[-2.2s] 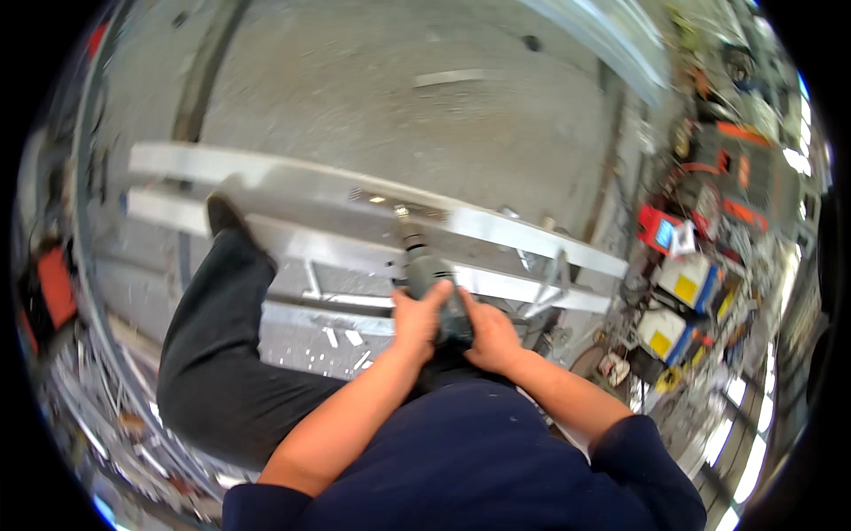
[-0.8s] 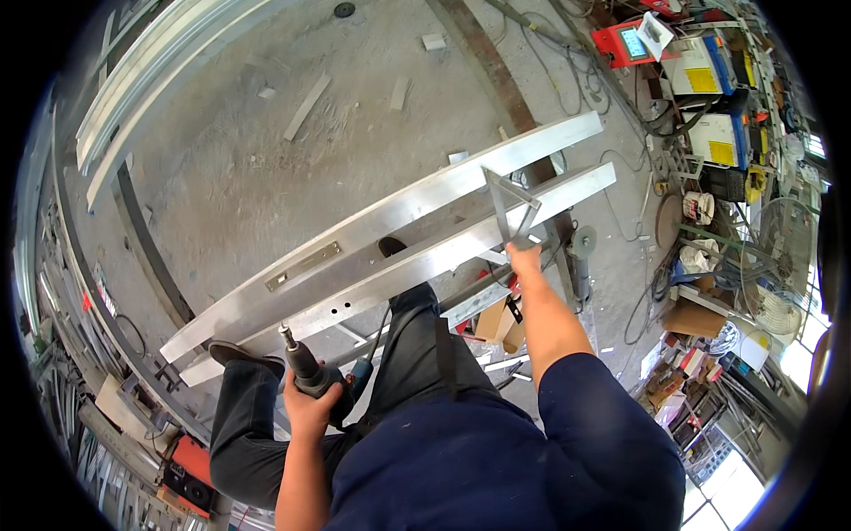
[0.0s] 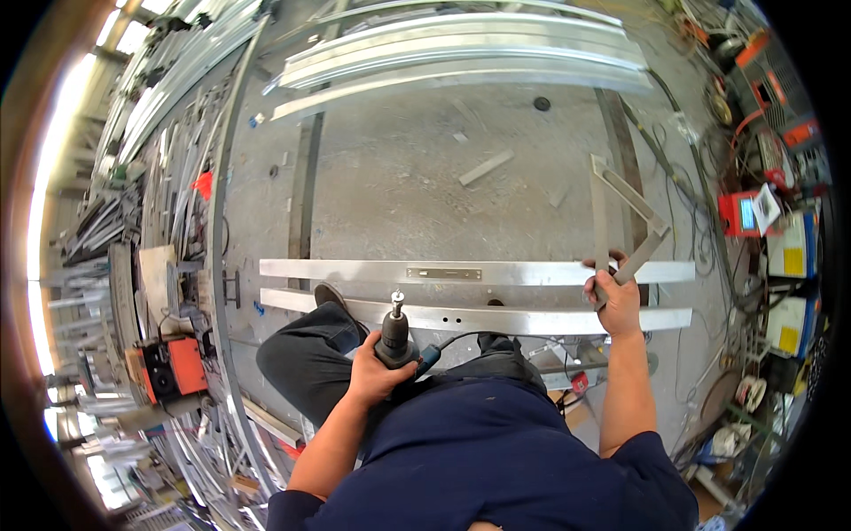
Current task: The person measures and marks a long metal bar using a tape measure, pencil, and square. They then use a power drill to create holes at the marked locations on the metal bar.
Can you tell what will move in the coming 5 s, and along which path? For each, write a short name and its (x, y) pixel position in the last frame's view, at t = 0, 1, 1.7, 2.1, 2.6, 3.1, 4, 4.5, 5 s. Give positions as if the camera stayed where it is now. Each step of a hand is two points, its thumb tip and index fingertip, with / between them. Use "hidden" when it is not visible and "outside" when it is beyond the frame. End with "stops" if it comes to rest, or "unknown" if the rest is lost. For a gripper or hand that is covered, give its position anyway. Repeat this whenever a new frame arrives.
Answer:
corded power drill: (396, 342) (393, 347) (402, 354) (408, 355) (412, 355) (402, 354) (400, 365) (399, 370) (432, 361)
triangular metal square: (622, 226) (391, 336) (433, 300) (442, 292) (445, 297) (575, 289) (581, 287) (575, 289) (585, 286)
left hand: (416, 366)/(399, 339) (413, 370)/(392, 342) (418, 378)/(400, 346) (421, 381)/(406, 349) (424, 379)/(408, 344) (418, 378)/(402, 348) (415, 390)/(397, 362) (415, 393)/(400, 366) (437, 386)/(423, 351)
right hand: (600, 273)/(603, 256) (461, 324)/(433, 298) (469, 329)/(449, 339) (475, 331)/(460, 334) (488, 326)/(464, 333) (582, 318)/(591, 306) (568, 318)/(575, 323) (556, 329)/(567, 335) (478, 334)/(474, 302)

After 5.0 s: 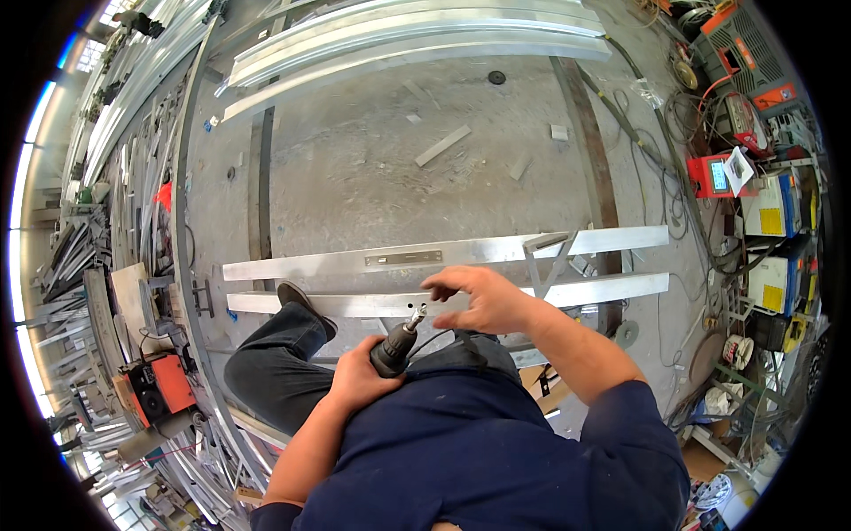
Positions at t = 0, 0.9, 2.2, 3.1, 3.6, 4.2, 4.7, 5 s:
corded power drill: (395, 352) (384, 358) (379, 340) (374, 343) (391, 313) stops
triangular metal square: (548, 260) (551, 255) (391, 300) (380, 310) (402, 236) (373, 238) (370, 236) (481, 188)
left hand: (403, 377)/(386, 341) (399, 375)/(383, 355) (408, 302)/(399, 299) (400, 311)/(383, 309) (411, 319)/(399, 317) stops
right hand: (436, 320)/(429, 287) (519, 259)/(538, 253) (445, 326)/(428, 272) (436, 333)/(417, 287) (409, 276)/(413, 267) (400, 283)/(391, 256) (404, 275)/(389, 244) (475, 229)/(489, 208)

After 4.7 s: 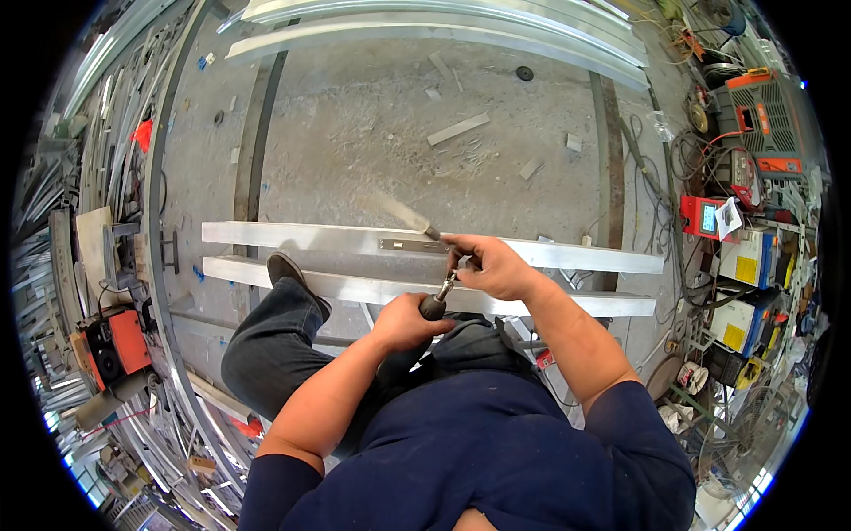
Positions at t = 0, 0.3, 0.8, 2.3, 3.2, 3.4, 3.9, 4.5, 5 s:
corded power drill: (429, 311) (425, 310) (400, 340) (420, 328) stops
triangular metal square: (423, 228) (526, 193) (550, 280) (532, 275) stops
left hand: (452, 327)/(430, 318) (449, 324)/(427, 318) (425, 343)/(404, 340) (433, 332)/(425, 337) stops
right hand: (455, 277)/(438, 239) (516, 234)/(528, 214) (546, 318)/(572, 295) (447, 376)/(443, 329) (443, 373)/(441, 328) stops

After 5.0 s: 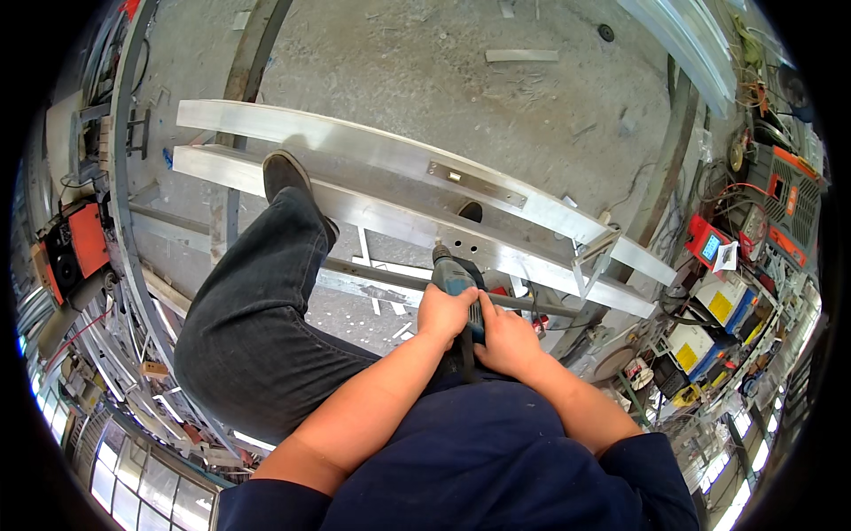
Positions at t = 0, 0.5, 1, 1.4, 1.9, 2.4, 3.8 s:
left hand: (471, 289)/(452, 293) (471, 272)/(460, 293) (483, 285)/(466, 293) (479, 281)/(450, 289) (475, 276)/(457, 290) (471, 271)/(459, 290) (460, 265)/(456, 277)
right hand: (478, 344)/(484, 289) (489, 321)/(482, 276) (503, 341)/(498, 286) (495, 336)/(490, 284) (490, 331)/(484, 280) (487, 323)/(482, 276) (479, 307)/(473, 269)

